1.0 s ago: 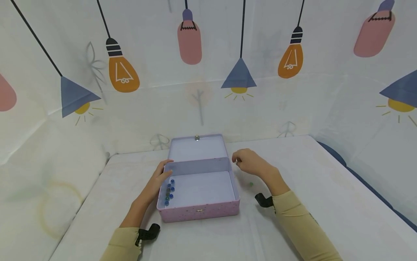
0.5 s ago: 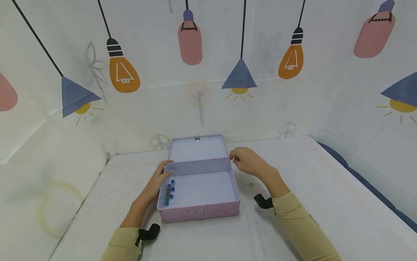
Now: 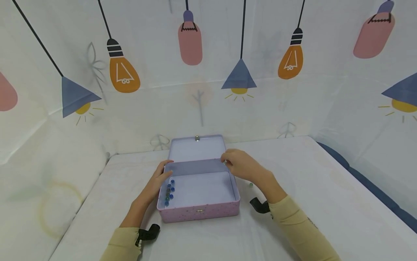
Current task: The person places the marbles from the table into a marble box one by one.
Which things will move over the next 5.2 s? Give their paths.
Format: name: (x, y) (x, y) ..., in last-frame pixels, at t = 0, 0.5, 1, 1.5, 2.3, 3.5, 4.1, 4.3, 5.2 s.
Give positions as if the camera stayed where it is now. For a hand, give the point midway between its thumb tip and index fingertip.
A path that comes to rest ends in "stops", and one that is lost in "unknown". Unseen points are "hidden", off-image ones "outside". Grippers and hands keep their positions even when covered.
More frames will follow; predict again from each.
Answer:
blue-green glass marble: (225, 161) (215, 174) (211, 182) (212, 191) (172, 202) stops
right hand: (225, 165) (215, 178) (210, 187) (214, 193) (212, 185) (230, 159) (236, 172) (237, 176) (237, 178)

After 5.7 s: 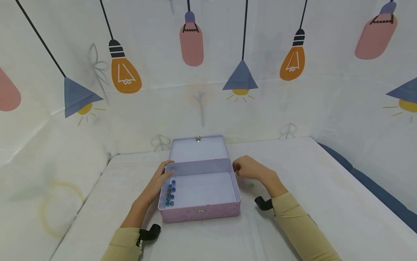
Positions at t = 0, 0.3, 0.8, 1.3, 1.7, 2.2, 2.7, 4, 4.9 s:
green glass marble: hidden (239, 164) (233, 160) (226, 161) (216, 175) (212, 182) hidden (172, 192) (172, 192)
right hand: (237, 174) (238, 168) (233, 162) (224, 165) (214, 178) (213, 186) (214, 196) (224, 170) (248, 182)

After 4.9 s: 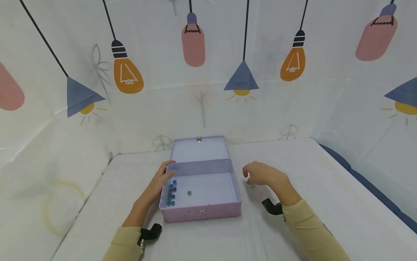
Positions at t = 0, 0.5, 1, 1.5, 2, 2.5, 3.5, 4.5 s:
light green glass marble: (253, 186) hidden hidden hidden (239, 163) (232, 166) (224, 171) (212, 180)
right hand: (250, 182) (253, 187) (252, 184) (249, 175) (239, 166) (231, 168) (223, 174) (210, 183)

